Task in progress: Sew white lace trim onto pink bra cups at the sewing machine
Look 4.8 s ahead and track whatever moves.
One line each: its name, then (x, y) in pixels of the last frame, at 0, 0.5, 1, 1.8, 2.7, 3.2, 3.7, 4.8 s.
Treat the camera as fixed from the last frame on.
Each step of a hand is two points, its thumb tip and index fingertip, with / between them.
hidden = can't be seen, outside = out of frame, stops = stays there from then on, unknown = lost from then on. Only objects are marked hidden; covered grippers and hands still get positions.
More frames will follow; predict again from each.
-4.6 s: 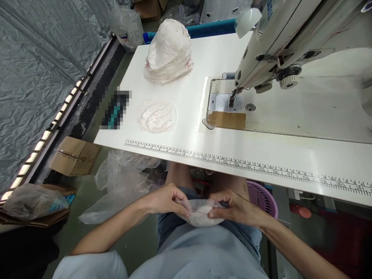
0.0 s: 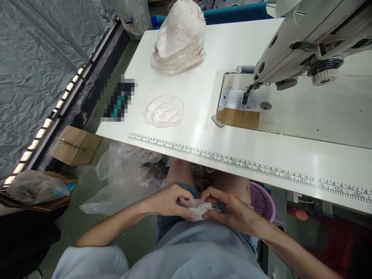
left hand: (197, 220)/(192, 215) (197, 218)/(199, 215) (198, 215)/(200, 215) (200, 212)/(199, 209) (199, 220)/(200, 220) (198, 214)/(198, 214) stops
right hand: (203, 212)/(202, 205) (209, 217)/(212, 209) (206, 206)/(209, 209) (207, 204)/(215, 206) (207, 216)/(207, 218) (208, 213)/(209, 200) (209, 225)/(210, 207) (207, 211)/(207, 211)

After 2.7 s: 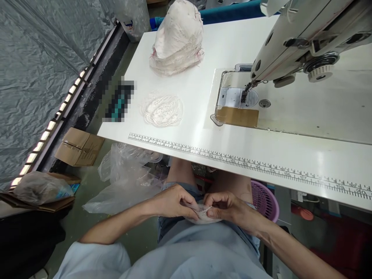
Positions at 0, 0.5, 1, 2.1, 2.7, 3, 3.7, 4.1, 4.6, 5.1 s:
sheer white lace cup piece: (203, 214) (203, 209) (205, 209) (201, 208) (203, 210) (203, 208) (199, 198) (215, 177) (242, 199) (223, 212)
sheer white lace cup piece: hidden hidden hidden hidden hidden hidden (187, 203) (164, 112) (165, 108) (165, 108)
left hand: (199, 219)/(200, 219) (198, 213)/(198, 213) (199, 212)/(199, 212) (200, 212)/(200, 212) (202, 216)/(203, 211) (200, 213)/(199, 213) (198, 197)/(201, 183) (179, 82)/(176, 84) (259, 208)/(245, 193) (242, 215)/(232, 211)
right hand: (207, 214)/(207, 217) (208, 211)/(208, 198) (209, 224)/(210, 206) (206, 210)/(207, 210) (207, 207)/(206, 201) (209, 206)/(206, 198) (210, 200)/(213, 202) (243, 176)/(242, 181) (254, 196)/(251, 200) (257, 208)/(250, 208)

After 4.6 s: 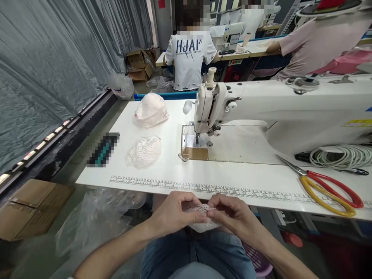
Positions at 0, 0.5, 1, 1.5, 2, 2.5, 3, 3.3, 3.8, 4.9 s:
sheer white lace cup piece: (202, 219) (195, 240) (197, 257) (197, 267) (196, 263) (198, 251) (198, 255) (202, 257) (205, 260) (205, 262)
left hand: (212, 222)/(206, 214) (208, 237)/(203, 238) (213, 252)/(209, 253) (211, 260)/(204, 258) (211, 261)/(199, 260) (210, 250)/(201, 249) (209, 250)/(202, 250) (214, 257)/(206, 255) (213, 270)/(206, 263) (208, 255)/(202, 262)
right hand: (206, 212)/(209, 218) (216, 225)/(213, 228) (211, 247)/(205, 248) (212, 241)/(215, 253) (233, 245)/(226, 253) (228, 257)/(225, 256) (239, 247)/(238, 252) (260, 250)/(247, 245) (212, 256)/(222, 269) (206, 248)/(217, 264)

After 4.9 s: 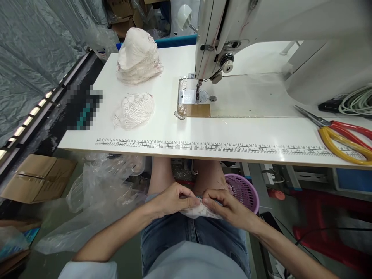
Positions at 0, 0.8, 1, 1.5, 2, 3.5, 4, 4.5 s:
sheer white lace cup piece: (200, 210) (195, 208) (197, 208) (196, 211) (179, 191) (182, 113) (191, 110) (189, 107)
left hand: (204, 205)/(198, 210) (203, 212)/(194, 210) (196, 220)/(191, 213) (200, 213)/(195, 212) (184, 178)/(179, 179) (185, 89)/(186, 92) (194, 95)/(200, 99) (192, 92)/(200, 93)
right hand: (202, 199)/(212, 211) (200, 203)/(205, 211) (199, 201)/(207, 209) (196, 202)/(208, 211) (186, 173)/(202, 184) (206, 106)/(198, 108) (206, 103)/(200, 105) (209, 96)/(201, 101)

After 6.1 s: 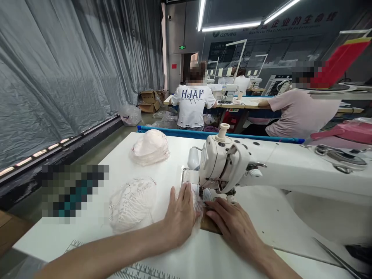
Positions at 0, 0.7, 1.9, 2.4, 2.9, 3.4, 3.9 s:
sheer white lace cup piece: (198, 206) outside hidden hidden hidden outside outside
sheer white lace cup piece: (133, 203) (133, 203) (134, 202) (158, 276) outside outside outside
left hand: (197, 208)/(196, 190) (193, 238)/(186, 239) (146, 186)/(146, 179) outside/(173, 238) outside outside outside
right hand: (212, 208)/(207, 205) (198, 237)/(205, 245) unknown

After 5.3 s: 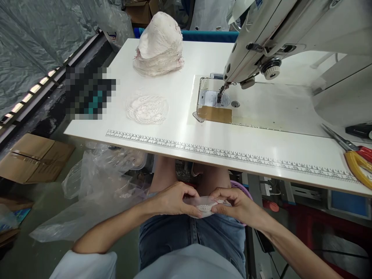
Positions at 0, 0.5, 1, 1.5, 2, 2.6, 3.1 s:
left hand: (205, 220)/(200, 210) (194, 217)/(194, 213) (192, 217)/(193, 213) (198, 223)/(196, 214) (195, 218)/(192, 215) (202, 216)/(196, 215) (199, 215)/(195, 214)
right hand: (210, 209)/(208, 206) (214, 206)/(213, 207) (213, 206)/(215, 208) (203, 211)/(207, 214) (202, 216)/(206, 216) (200, 218)/(203, 213) (206, 214)/(208, 208)

